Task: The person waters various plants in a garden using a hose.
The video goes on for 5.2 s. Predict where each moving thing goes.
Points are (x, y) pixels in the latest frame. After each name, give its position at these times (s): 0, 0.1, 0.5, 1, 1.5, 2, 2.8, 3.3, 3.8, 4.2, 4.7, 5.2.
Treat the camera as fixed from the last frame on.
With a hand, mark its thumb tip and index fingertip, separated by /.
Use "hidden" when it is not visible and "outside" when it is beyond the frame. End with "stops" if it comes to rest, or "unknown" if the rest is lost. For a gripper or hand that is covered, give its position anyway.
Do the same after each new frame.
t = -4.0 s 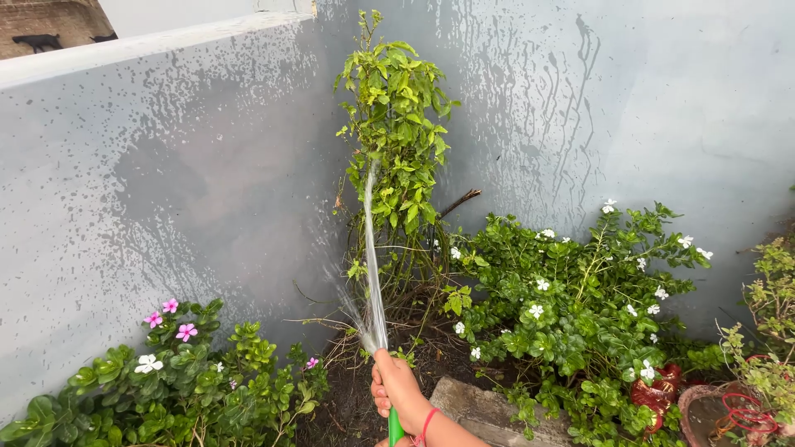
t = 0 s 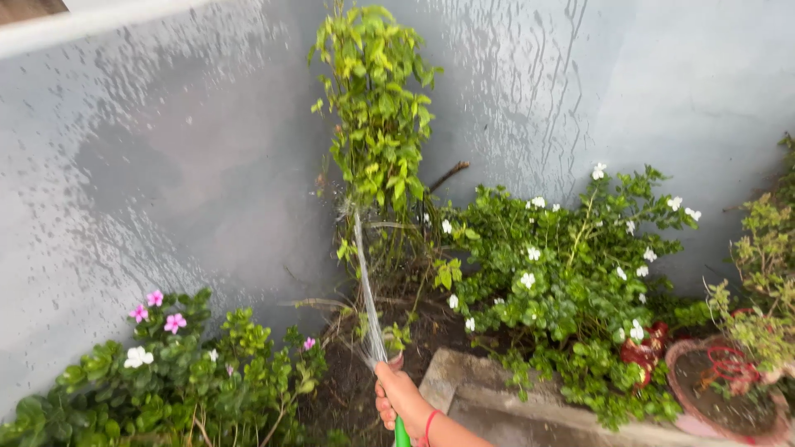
green garden hose: (401, 432) outside outside outside outside outside outside outside outside outside outside outside
right hand: (377, 367)/(382, 392) (376, 386)/(383, 411) (387, 432)/outside outside outside outside (386, 404)/(389, 432) (404, 402)/(406, 430) (418, 390)/(417, 418) (441, 379)/(434, 411) (445, 386)/(439, 411) (426, 397)/(428, 424)

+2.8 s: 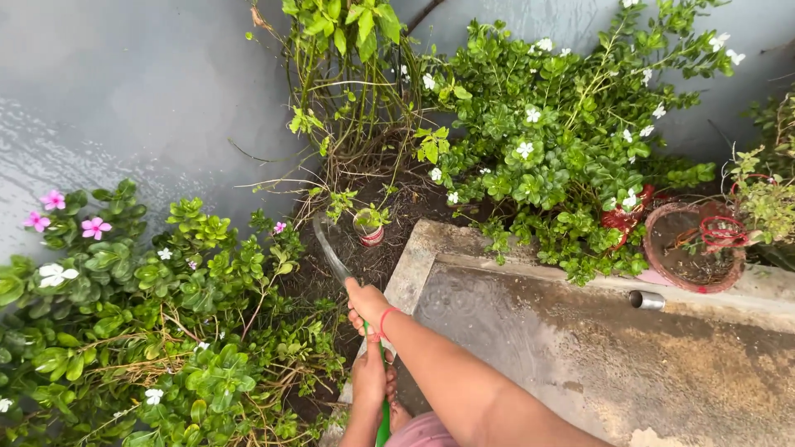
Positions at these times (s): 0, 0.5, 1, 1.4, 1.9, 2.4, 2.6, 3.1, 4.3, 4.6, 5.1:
green garden hose: (370, 335) (382, 330) (390, 326) (401, 325) (407, 325) (406, 329) (397, 342) (351, 387) outside outside (293, 387)
left hand: (368, 332)/(388, 361) (386, 331)/(397, 365) (396, 324)/(403, 359) (407, 322)/(411, 353) (413, 322)/(417, 347) (411, 331)/(419, 358) (403, 341)/(417, 365) (363, 398)/(396, 414) outside/(273, 434) (184, 441)/outside (214, 380)/(210, 392)
right hand: (346, 280)/(352, 305) (365, 278)/(369, 302) (379, 266)/(379, 292) (402, 254)/(396, 284) (407, 260)/(402, 284) (388, 272)/(391, 296) (368, 289)/(377, 312) (314, 374)/(333, 382) (295, 422)/outside outside (287, 406)/(303, 407)

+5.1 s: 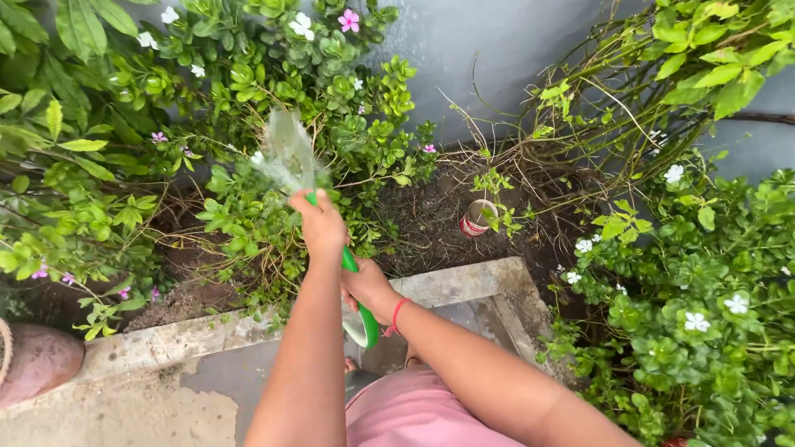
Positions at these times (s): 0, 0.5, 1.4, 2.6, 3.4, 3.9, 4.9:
green garden hose: (349, 262) (352, 265) (335, 286) (338, 287) (345, 285) (335, 286) (312, 276)
left hand: (320, 195)/(309, 197) (327, 210)/(316, 212) (323, 228)/(317, 228) (321, 229)/(319, 233) (339, 219)/(332, 221) (349, 238)/(341, 240) (283, 214)/(282, 214)
right hand: (334, 267)/(340, 281) (339, 280)/(352, 287) (324, 297)/(337, 298) (324, 299)/(337, 300) (331, 293)/(339, 304) (321, 299)/(330, 313) (304, 289)/(316, 285)

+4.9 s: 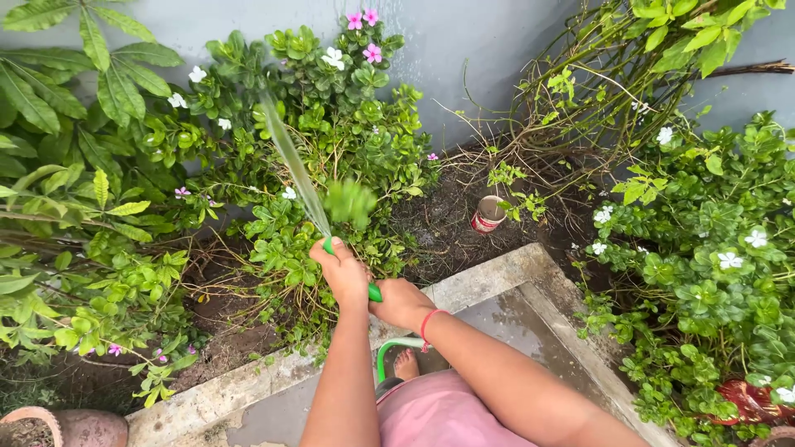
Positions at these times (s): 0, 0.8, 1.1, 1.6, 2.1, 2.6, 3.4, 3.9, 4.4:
green garden hose: (373, 292) (386, 294) (406, 291) (425, 294) (447, 311) (444, 304) (408, 320) (384, 343) (403, 357)
left hand: (335, 239)/(331, 240) (359, 247)/(351, 253) (377, 243)/(370, 250) (389, 249)/(384, 256) (407, 268)/(402, 275) (408, 265)/(399, 270) (380, 271)/(374, 276) (360, 294)/(356, 302) (403, 319)/(393, 318)
right hand: (369, 306)/(375, 300) (385, 311)/(391, 307) (403, 304)/(410, 305) (428, 307)/(431, 306) (452, 326)/(454, 323) (452, 322)/(454, 316) (407, 338)/(414, 333) (383, 364)/(395, 358) (405, 379)/(414, 374)

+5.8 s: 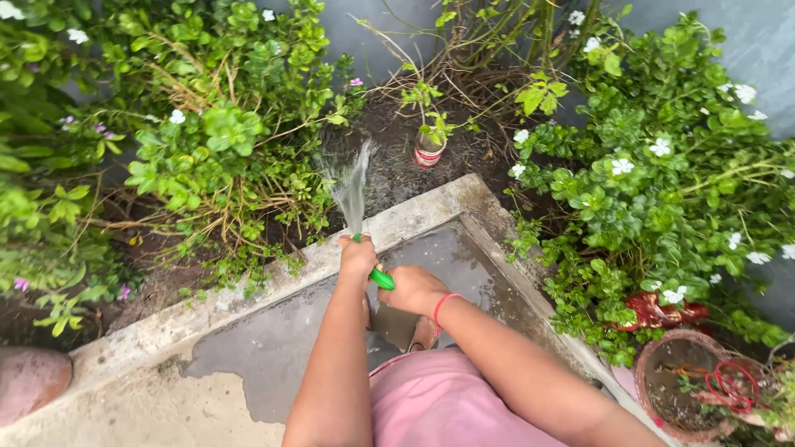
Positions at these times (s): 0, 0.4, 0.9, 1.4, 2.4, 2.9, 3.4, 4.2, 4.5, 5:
green garden hose: (381, 279) (372, 282) (322, 264) (271, 269) (269, 260) (280, 262) (311, 254) (319, 256) stops
left hand: (368, 233)/(357, 237) (341, 240)/(339, 246) (276, 221)/(298, 235) (236, 223)/(255, 239) (238, 212)/(257, 224) (243, 222)/(264, 231) (264, 221)/(288, 224) (269, 224)/(294, 229) stops
right hand: (383, 296)/(390, 292) (379, 298)/(383, 291) (326, 285)/(337, 279) (268, 290)/(283, 282) (269, 282)/(286, 277) (284, 284)/(298, 276) (319, 269)/(326, 264) (331, 271)/(336, 265) stops

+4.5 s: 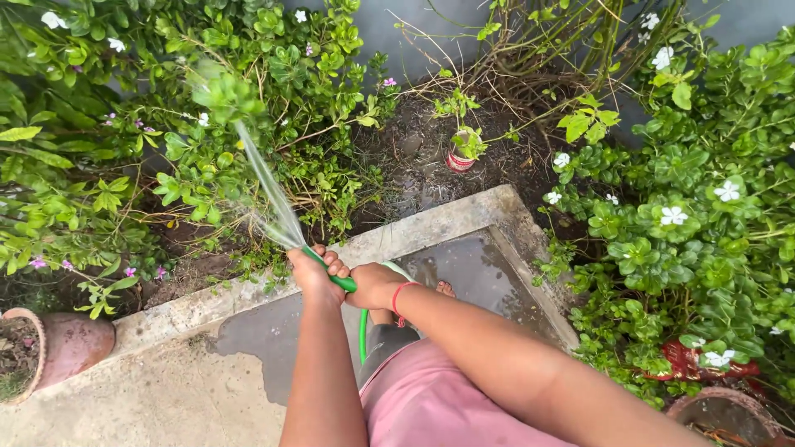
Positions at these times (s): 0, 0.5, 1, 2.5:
left hand: (298, 245)/(319, 251) (295, 246)/(317, 252) (296, 245)/(320, 245) (288, 242)/(315, 233)

